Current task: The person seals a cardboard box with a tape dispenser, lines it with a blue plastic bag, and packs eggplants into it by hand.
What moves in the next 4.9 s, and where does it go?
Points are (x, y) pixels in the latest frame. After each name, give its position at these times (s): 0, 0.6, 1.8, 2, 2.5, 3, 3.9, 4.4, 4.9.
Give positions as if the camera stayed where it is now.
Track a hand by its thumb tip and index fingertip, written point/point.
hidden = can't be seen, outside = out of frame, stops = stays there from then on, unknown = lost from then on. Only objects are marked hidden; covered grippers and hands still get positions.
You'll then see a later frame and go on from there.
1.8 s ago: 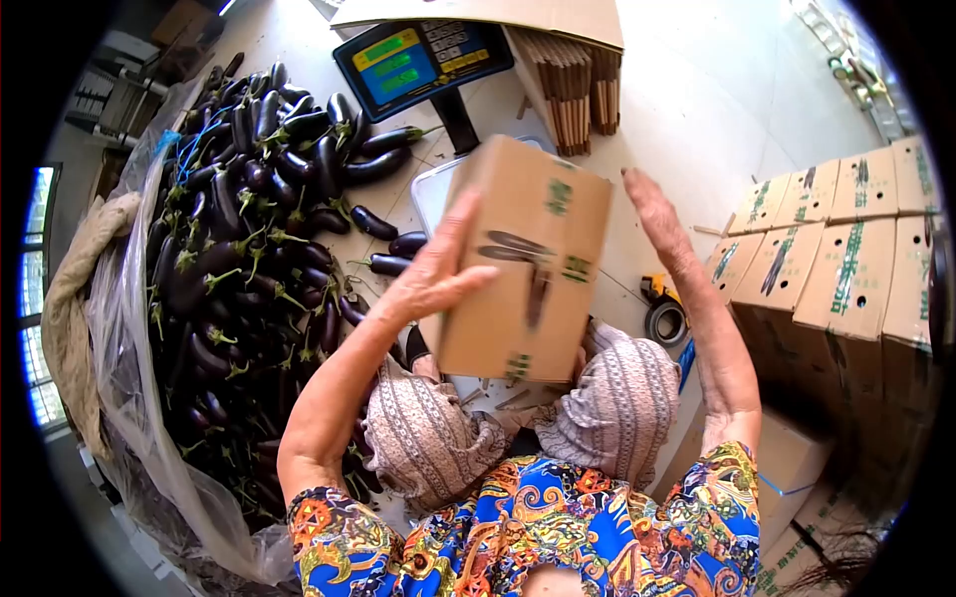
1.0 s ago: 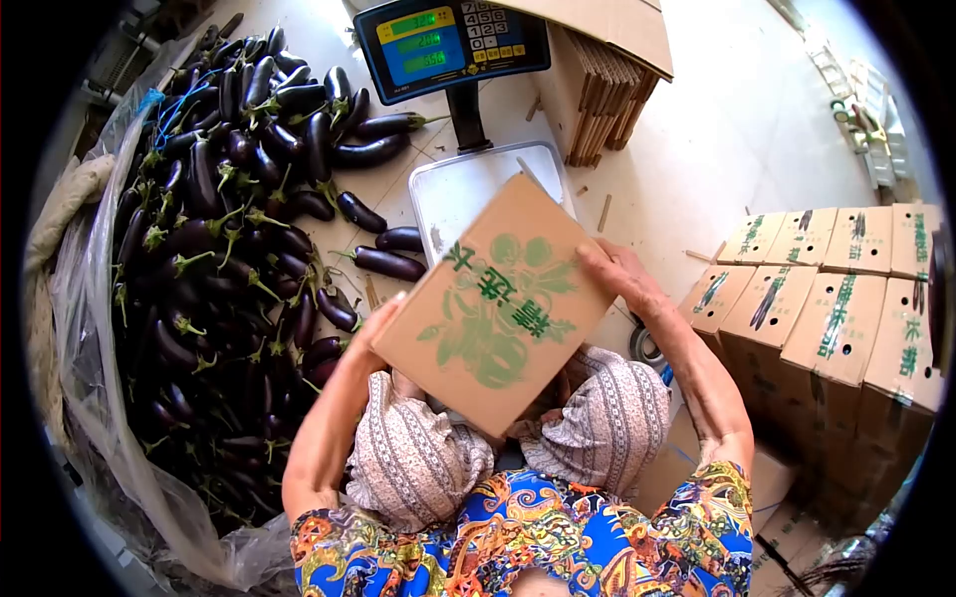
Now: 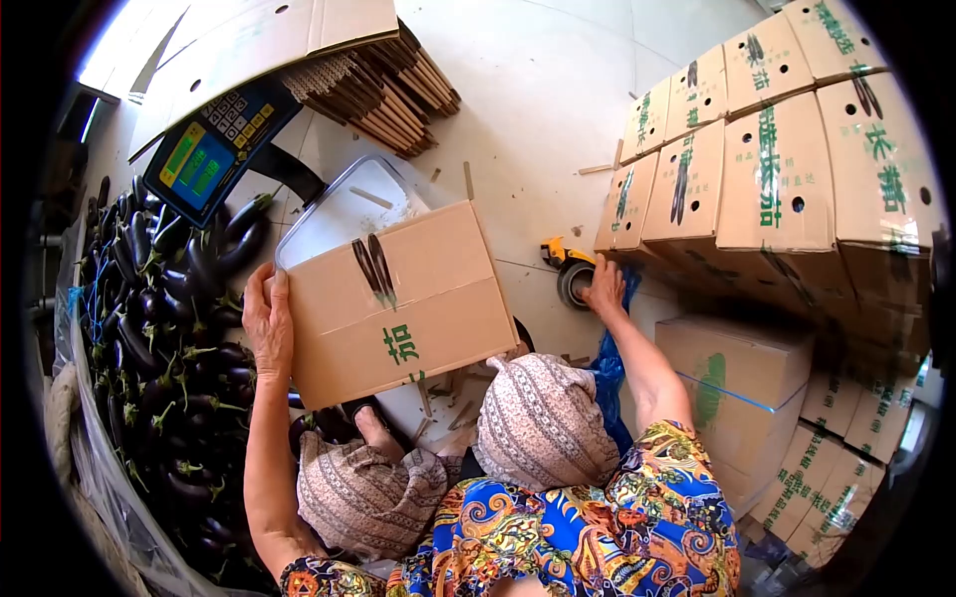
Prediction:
cardboard box with green print: (400, 304) (398, 294) (398, 294) (398, 294) (398, 294) (398, 294) (398, 299) (352, 319) (374, 316)
yellow tape dispenser: (572, 273) (560, 270) (316, 389) (328, 358) (317, 345) (327, 334) (348, 324) (331, 333) (304, 353)
left hand: (279, 273)/(270, 265) (360, 305)/(359, 274) (259, 342)/(272, 347) (206, 359)/(218, 364) (228, 350)/(242, 354) (297, 324)/(305, 318) (297, 292)/(300, 276) (252, 305)/(265, 275) (309, 282)/(268, 262)
right hand: (585, 287)/(598, 267) (567, 307)/(560, 245) (392, 390)/(341, 329) (395, 367)/(354, 302) (379, 353)/(332, 298) (372, 341)/(327, 293) (371, 341)/(332, 298) (370, 340)/(323, 301) (375, 342)/(323, 301)

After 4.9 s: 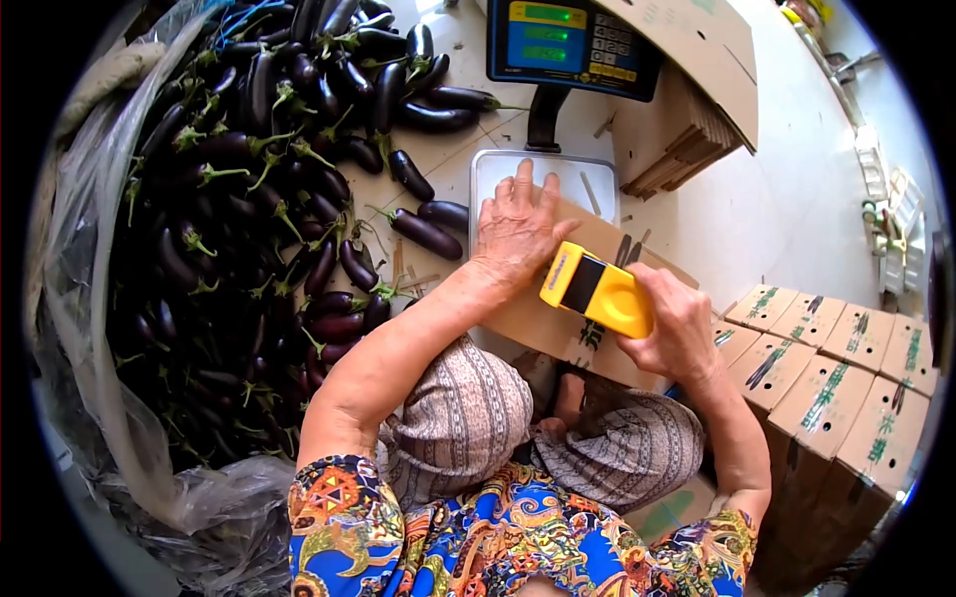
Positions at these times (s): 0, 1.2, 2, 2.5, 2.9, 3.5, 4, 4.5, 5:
cardboard box with green print: (575, 291) (561, 290) (554, 283) (571, 286) (568, 284) (572, 291) (580, 302) (584, 299) (724, 285)
yellow tape dispenser: (596, 291) (631, 349) (634, 340) (637, 358) (611, 333) (652, 417) stops
left hand: (568, 224)/(549, 175) (540, 195)/(537, 150) (667, 315)/(681, 269) (670, 314)/(686, 270) (671, 316)/(685, 271) (574, 187)/(568, 140) (505, 204)/(531, 220) (511, 216)/(534, 233) (701, 277)/(694, 229)
right hand: (622, 324)/(634, 269) (635, 360)/(660, 335) (636, 354)/(660, 333) (646, 371)/(661, 358) (632, 353)/(636, 339) (679, 313)/(673, 292) (668, 275)/(639, 258) (648, 316)/(621, 303) (710, 358)/(692, 353)

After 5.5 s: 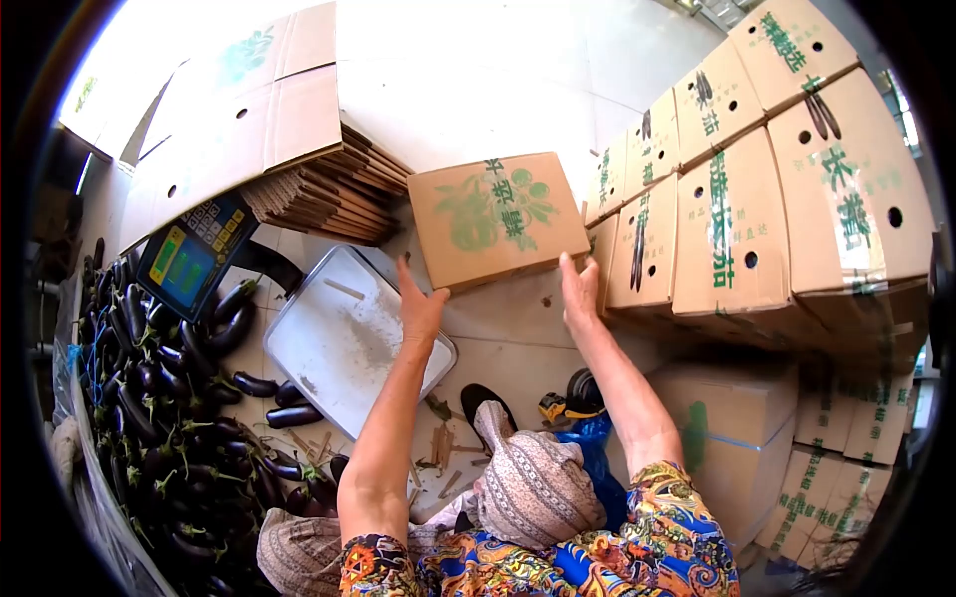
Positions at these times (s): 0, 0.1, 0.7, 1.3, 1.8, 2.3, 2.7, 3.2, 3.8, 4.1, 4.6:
cardboard box with green print: (497, 219) (499, 219) (526, 217) (532, 177) stops
folding cardboard box with green print: (236, 112) (236, 112) (236, 112) (236, 112) (236, 112) (228, 116) (277, 209) (299, 360) (337, 434) (319, 432) (341, 452)
left hand: (441, 287)/(402, 261) (470, 304)/(452, 272) (491, 299)/(470, 275) (493, 312)/(489, 298) (389, 296)/(389, 281) (334, 246)/(351, 232) (247, 450)/(259, 421) outside (361, 566)/(363, 552) (364, 532)/(366, 526) (287, 537)/(289, 529)
right hand: (561, 254)/(583, 253) (547, 241)/(576, 231) (541, 294)/(566, 284) (525, 248)/(521, 204) (541, 227)/(543, 186) (311, 137)/(327, 147) (470, 261)/(432, 227) outside/(504, 569) (375, 565)/(358, 511) (333, 535)/(340, 491) (378, 561)/(342, 513)

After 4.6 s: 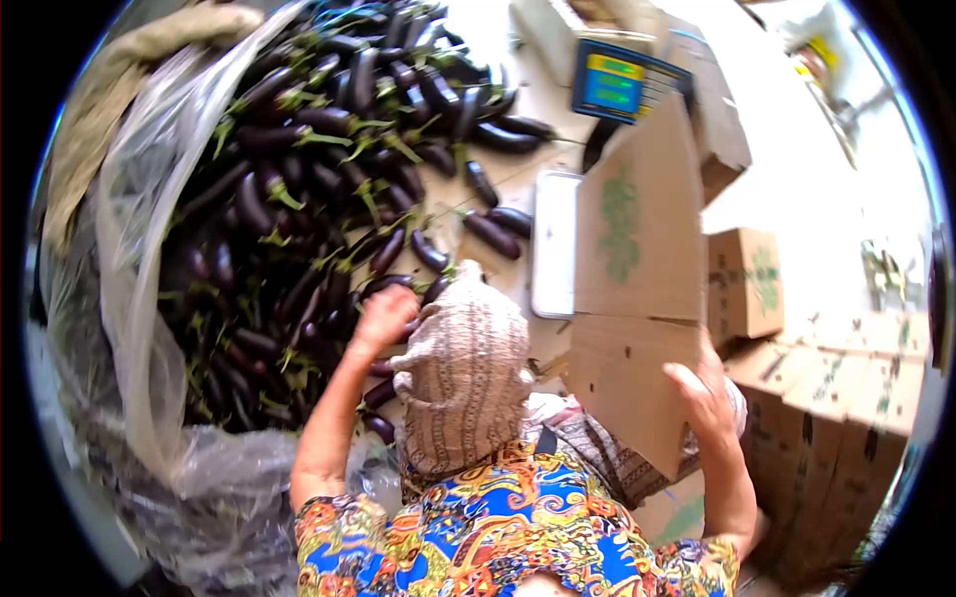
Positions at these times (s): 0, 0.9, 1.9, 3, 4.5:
folding cardboard box with green print: (639, 291) (631, 259) (612, 285) (570, 231) (587, 257)
left hand: (412, 298)/(415, 295) (620, 161)/(615, 108) (615, 250)/(607, 249) (540, 106)/(591, 135) (588, 131)/(584, 131)
right hand: (674, 366)/(677, 318) (737, 298)/(733, 282) (708, 223)/(710, 213) (597, 271)/(611, 218) (675, 295)/(697, 253)

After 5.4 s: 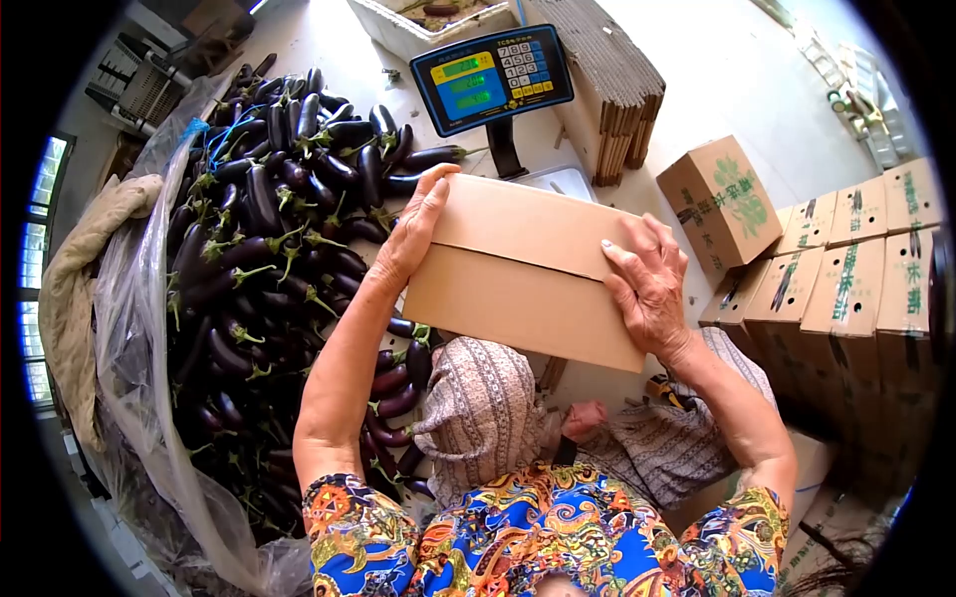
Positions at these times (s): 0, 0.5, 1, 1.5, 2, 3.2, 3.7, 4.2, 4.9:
yellow tape dispenser: (669, 393) (669, 393) (671, 388) (672, 387) (689, 361) (729, 281) (786, 225) (698, 256) (592, 237)
folding cardboard box with green print: (526, 269) (537, 267) (521, 255) (511, 262) (510, 267) (527, 271) (537, 266) (552, 263) (515, 275)
blue plastic bags: (695, 580) (695, 580) (695, 580) (695, 580) (703, 436) (684, 319) (684, 319) (684, 319) hidden
left hand: (448, 180)/(461, 170) (451, 177)/(452, 167) (438, 176)/(438, 175) (455, 165)/(448, 168) (459, 165)/(450, 169) (459, 170)/(454, 169) (463, 167)/(457, 165) (462, 178)/(457, 178) (526, 210)/(541, 221)
right hand: (610, 279)/(611, 244) (617, 250)/(640, 209) (718, 259)/(716, 230) (690, 390)/(696, 381) (698, 369)/(706, 363) (719, 286)/(737, 274) (800, 236)/(797, 211) (692, 311)/(712, 230) (593, 285)/(611, 216)

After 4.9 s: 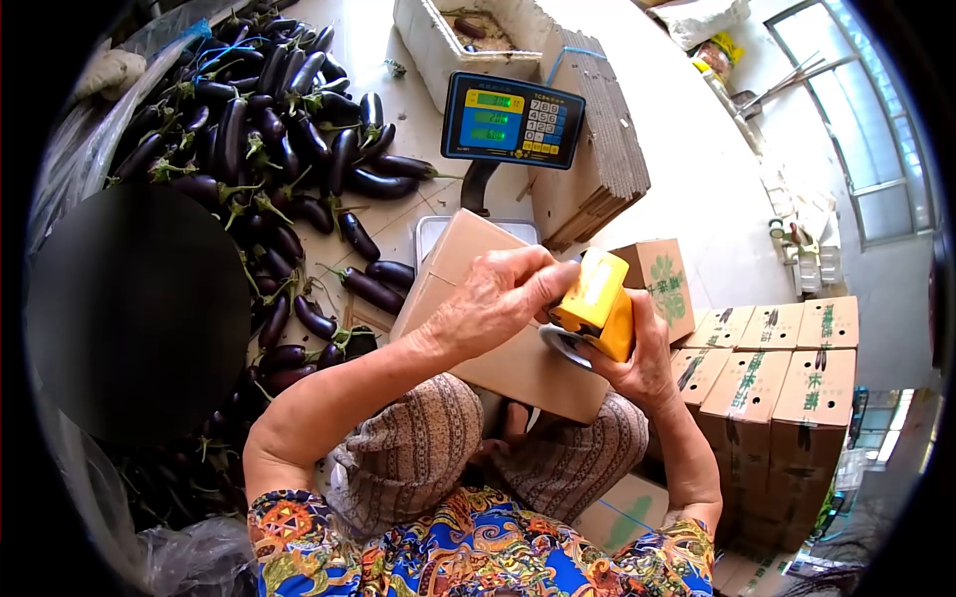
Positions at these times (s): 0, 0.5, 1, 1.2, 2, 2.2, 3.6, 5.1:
yellow tape dispenser: (592, 306) (564, 296) (620, 311) (613, 306) (602, 311) (605, 312) (584, 318) (568, 308)
folding cardboard box with green print: (500, 321) (500, 321) (500, 321) (500, 321) (509, 310) (502, 309) (502, 309) (450, 290)
left hand: (569, 273)/(559, 281) (520, 251)/(526, 275) (290, 192)/(290, 203) (342, 209)/(353, 219) (477, 248)/(471, 201) (527, 237)/(520, 235) (337, 196)/(340, 216) (421, 230)/(422, 223)
right hand: (579, 345)/(611, 294) (559, 335)/(589, 284) (601, 344)/(632, 298) (608, 332)/(640, 295) (595, 342)/(625, 294) (594, 345)/(625, 293) (586, 362)/(619, 306) (566, 338)/(588, 292)

